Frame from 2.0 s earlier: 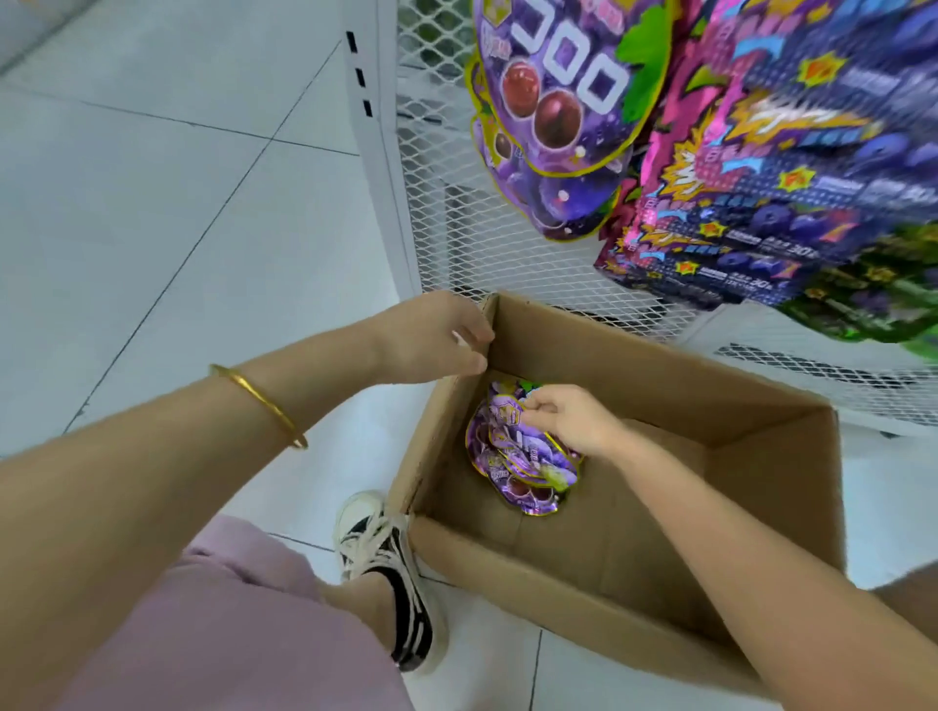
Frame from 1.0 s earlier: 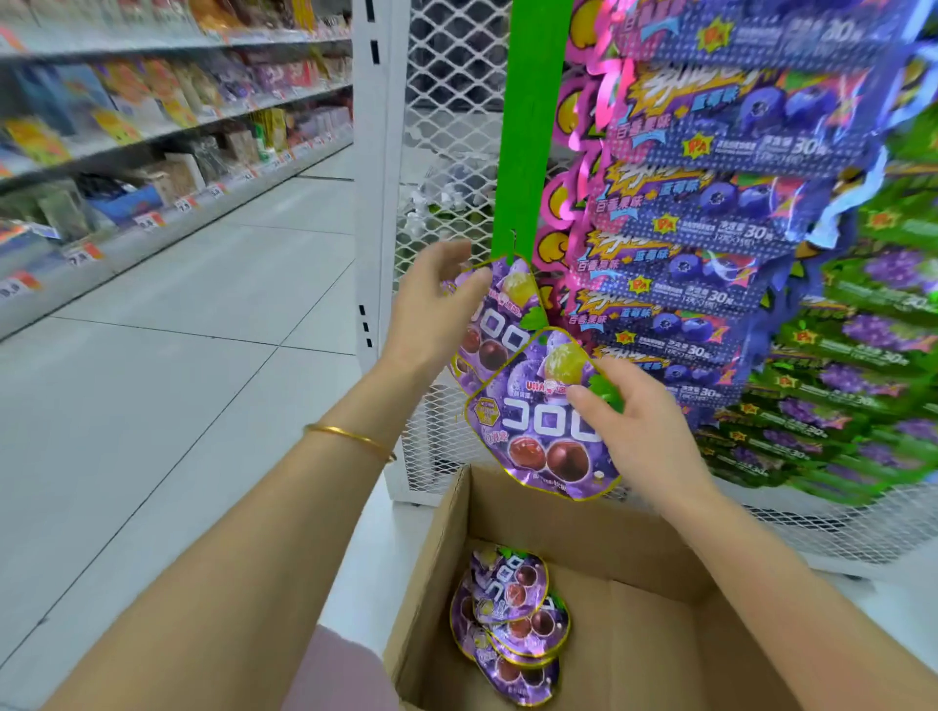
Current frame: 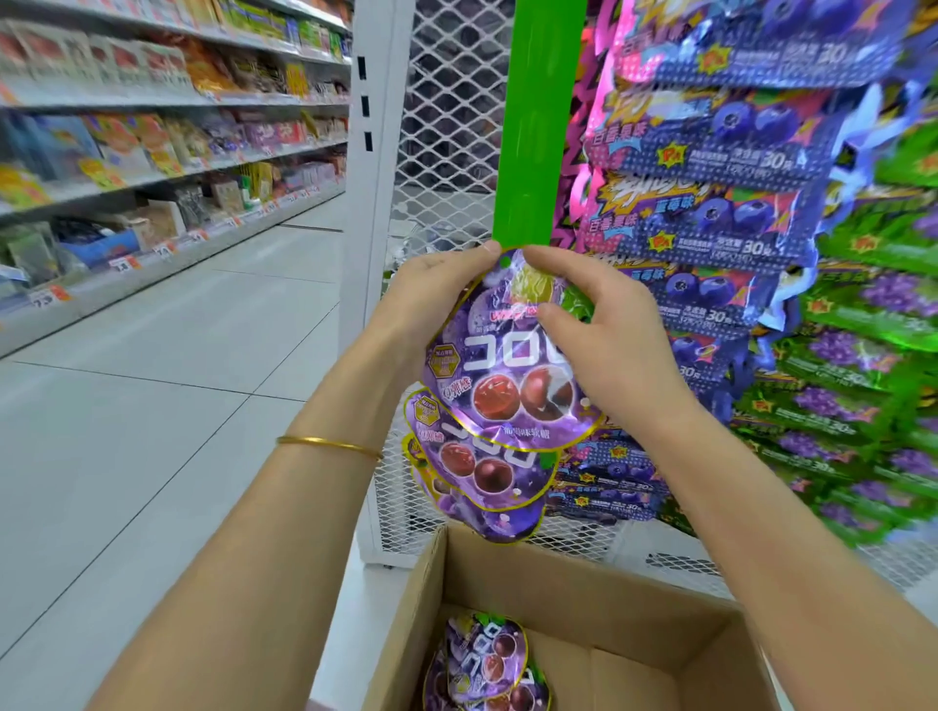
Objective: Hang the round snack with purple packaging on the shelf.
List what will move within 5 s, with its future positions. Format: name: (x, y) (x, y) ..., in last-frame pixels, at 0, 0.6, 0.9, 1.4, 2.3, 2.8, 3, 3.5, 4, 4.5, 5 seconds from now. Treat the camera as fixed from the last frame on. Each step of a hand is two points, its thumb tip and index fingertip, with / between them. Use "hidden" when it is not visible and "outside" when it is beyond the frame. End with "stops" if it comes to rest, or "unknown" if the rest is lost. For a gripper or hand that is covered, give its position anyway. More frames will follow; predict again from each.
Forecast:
purple grape gummy pouch: (513, 356) (505, 358) (508, 372) (488, 379) (479, 354) (474, 341) stops
purple grape gummy pouch: (488, 652) (488, 652) (488, 652) (488, 652) (483, 650) (488, 613) (503, 582) (512, 551) (524, 512) (515, 508) (518, 524)
left hand: (503, 248)/(515, 271) (495, 246)/(493, 281) (496, 244)/(510, 280) (480, 294)/(493, 309) (432, 568)/(443, 554) (436, 563)/(433, 539) (478, 574)/(463, 569) (492, 534)/(502, 518) (445, 479)/(448, 490) (462, 502)/(462, 504) (516, 541)/(521, 542)
right hand: (544, 303)/(524, 241) (544, 308)/(530, 248) (544, 319)/(527, 264) (520, 385)/(514, 305) (505, 641)/(525, 626) (535, 610)/(535, 604) (557, 586)/(555, 582) (553, 563)/(542, 533) (569, 521)/(559, 514) (566, 535)/(548, 516) (539, 497)/(501, 501)

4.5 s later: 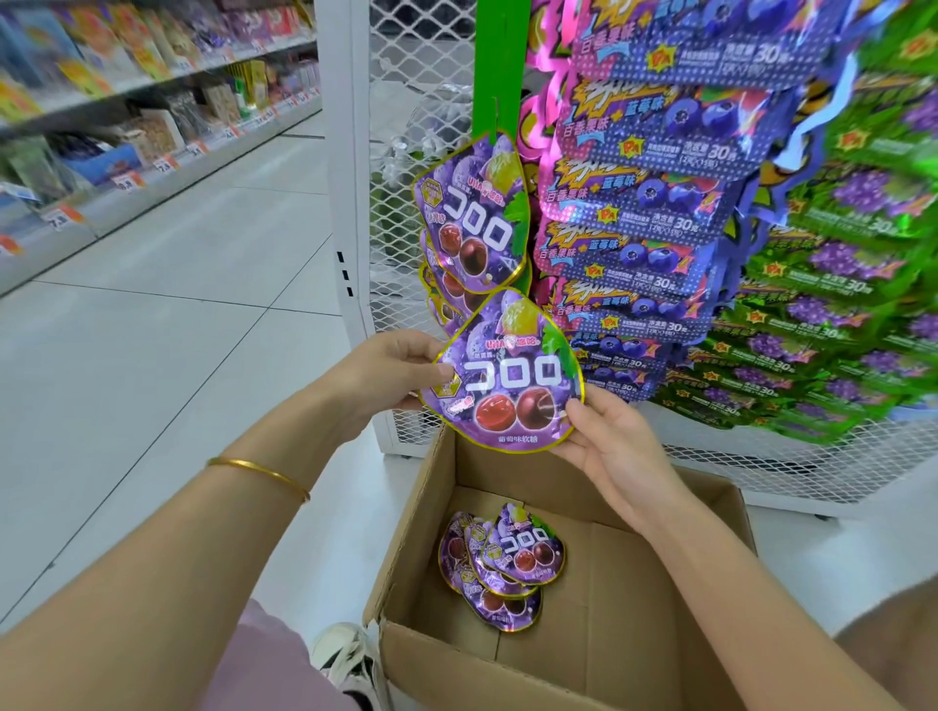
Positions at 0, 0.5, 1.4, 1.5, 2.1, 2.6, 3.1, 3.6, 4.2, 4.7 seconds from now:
purple grape gummy pouch: (507, 374) (508, 387) (525, 280) (522, 255) (496, 166) (496, 170) (480, 211) (474, 160) stops
purple grape gummy pouch: (525, 544) (525, 544) (525, 544) (525, 544) (525, 544) (525, 544) (525, 544) (525, 544) (516, 539) (505, 532)
left hand: (456, 372)/(455, 371) (508, 405)/(512, 406) (439, 120)/(449, 98) (470, 60)/(473, 49) outside outside (485, 15)/(473, 13) (469, 384)/(473, 344) (434, 459)/(440, 438) (443, 463)/(447, 438)
right hand: (559, 403)/(542, 387) (529, 360)/(495, 371) (543, 237)/(536, 197) (543, 209)/(537, 136) (557, 95)/outside (565, 85)/outside (543, 156)/(511, 60) (545, 463)/(519, 427) (532, 555)/(549, 564) (539, 519)/(542, 506)

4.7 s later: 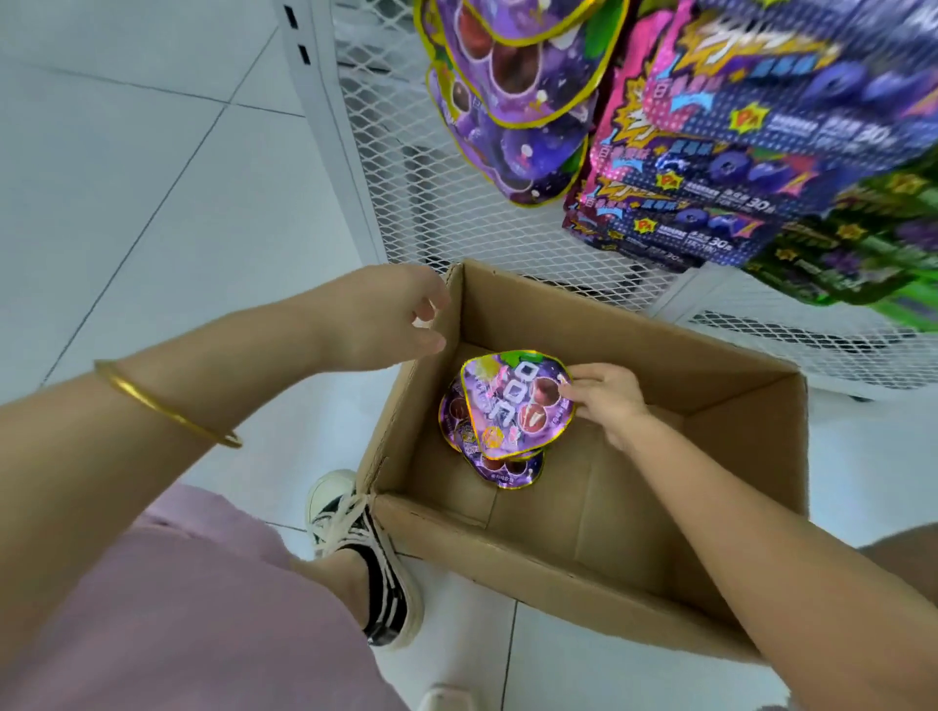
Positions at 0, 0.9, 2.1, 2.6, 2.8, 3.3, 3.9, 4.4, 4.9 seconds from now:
purple grape gummy pouch: (514, 403) (572, 345) (574, 227) hidden hidden hidden hidden hidden outside
left hand: (446, 335)/(452, 301) (480, 220)/(494, 207) (500, 254)/(513, 206) unknown
right hand: (556, 391)/(559, 377) (617, 324)/(603, 316) (701, 108)/(685, 132) unknown

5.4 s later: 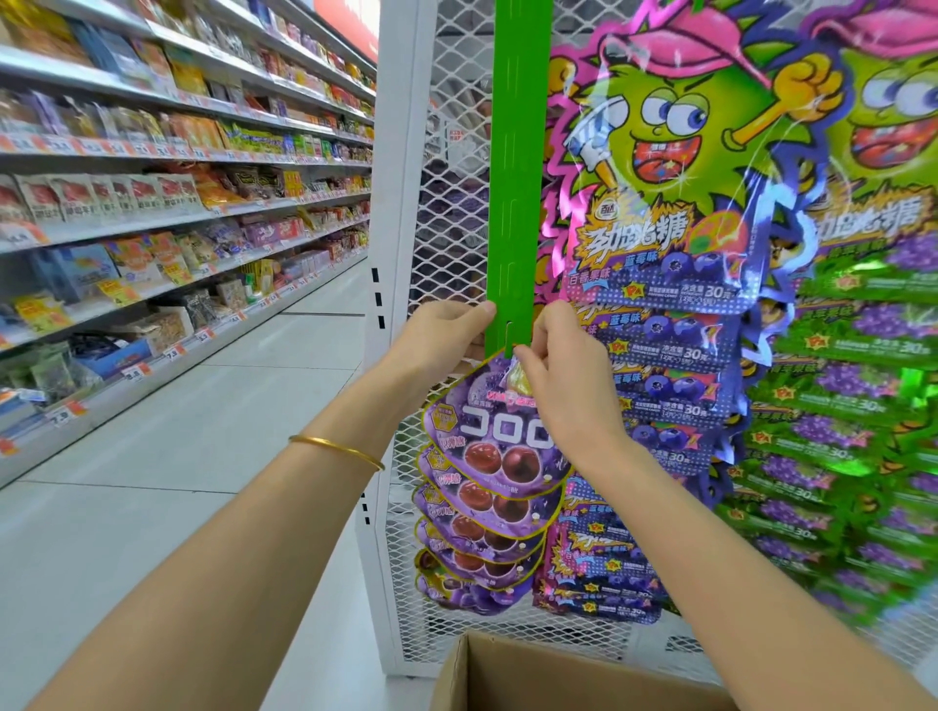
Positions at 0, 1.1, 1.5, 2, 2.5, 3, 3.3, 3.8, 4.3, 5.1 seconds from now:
purple grape gummy pouch: (495, 425) hidden hidden (484, 462) stops
purple grape gummy pouch: outside outside outside outside outside (510, 510) (525, 380) (490, 349) (492, 348) (496, 377)
left hand: (496, 302)/(505, 335) (473, 688)/(491, 671) (467, 691)/(486, 679) (501, 692)/(491, 671) (525, 691)/(519, 681) (487, 407)/(491, 397) (500, 233)/(488, 230) (510, 221)/(506, 241) (513, 218)/(509, 243) (496, 238)/(494, 242)
right hand: (517, 340)/(539, 338) outside outside outside outside/(572, 670) (542, 470)/(550, 464) (562, 333)/(550, 279) (550, 310)/(512, 253) (550, 293)/(517, 249) (549, 345)/(511, 286)

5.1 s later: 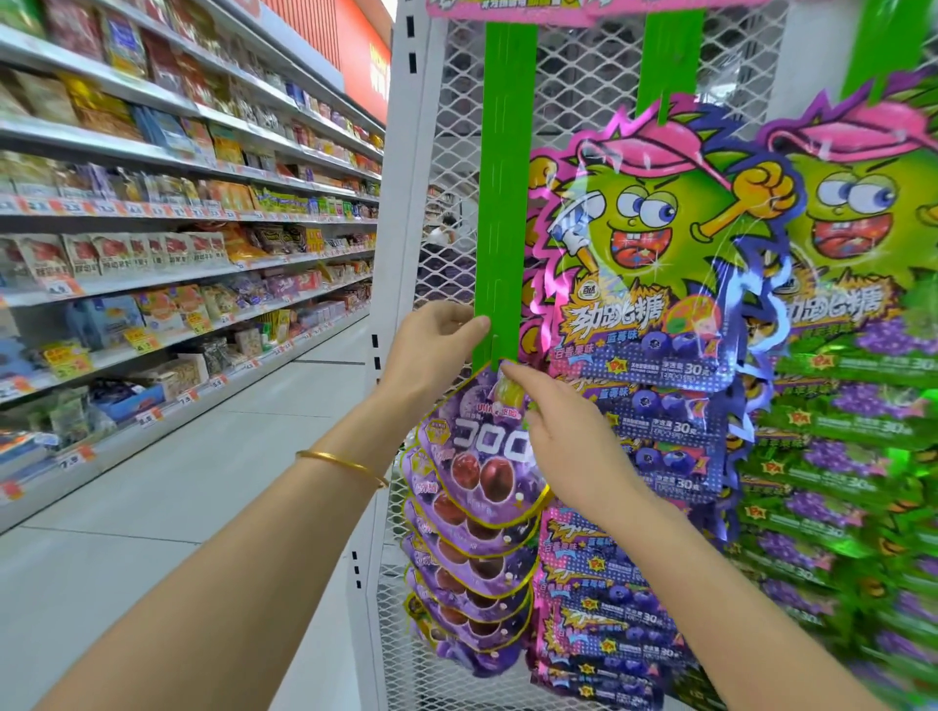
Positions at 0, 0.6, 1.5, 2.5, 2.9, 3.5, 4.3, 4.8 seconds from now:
purple grape gummy pouch: (484, 444) hidden hidden (480, 481) stops
purple grape gummy pouch: outside outside outside (520, 501) (511, 376) (501, 357) (487, 392) hidden
left hand: (485, 312)/(484, 315) outside outside (475, 310)/(471, 305) (495, 269)/(496, 280) (505, 253)/(503, 282) (488, 305)/(494, 304) outside
right hand: (536, 414)/(500, 356) outside outside (528, 434)/(533, 425) (534, 300)/(520, 282) (534, 274)/(514, 267) (538, 347)/(528, 315) outside

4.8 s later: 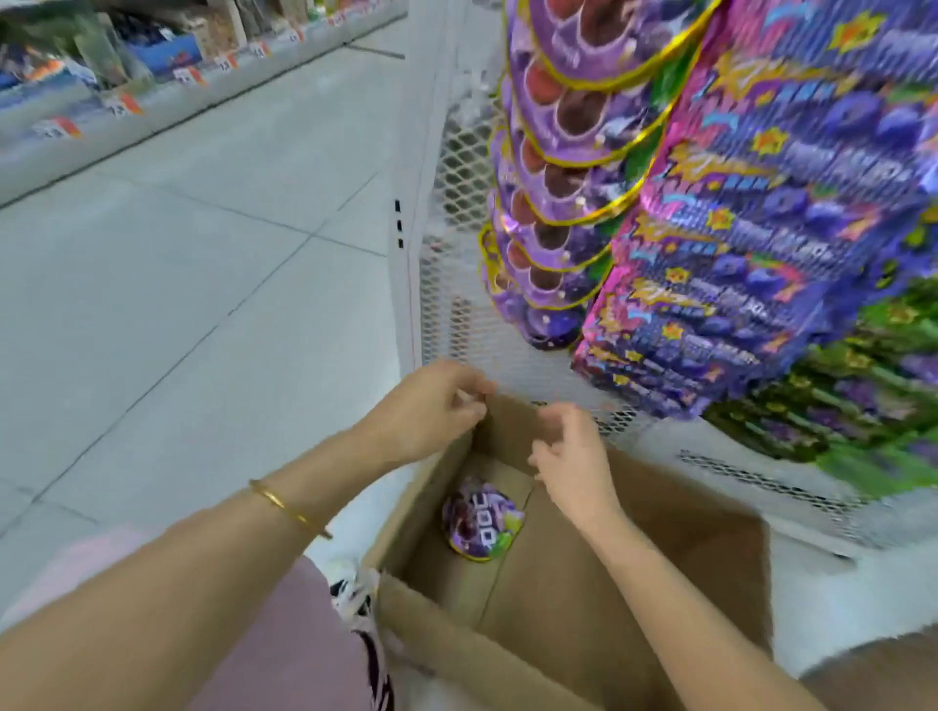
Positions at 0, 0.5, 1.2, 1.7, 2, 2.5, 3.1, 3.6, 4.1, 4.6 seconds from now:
purple grape gummy pouch: (482, 520) (476, 517) (490, 488) (561, 384) outside outside outside outside outside outside
left hand: (485, 404)/(496, 389) (429, 412)/(440, 397) (451, 426)/(458, 406) (554, 344)/(519, 355) outside outside unknown
right hand: (536, 444)/(533, 410) (482, 527)/(518, 492) (496, 493)/(498, 497) (587, 387)/(618, 338) outside outside unknown

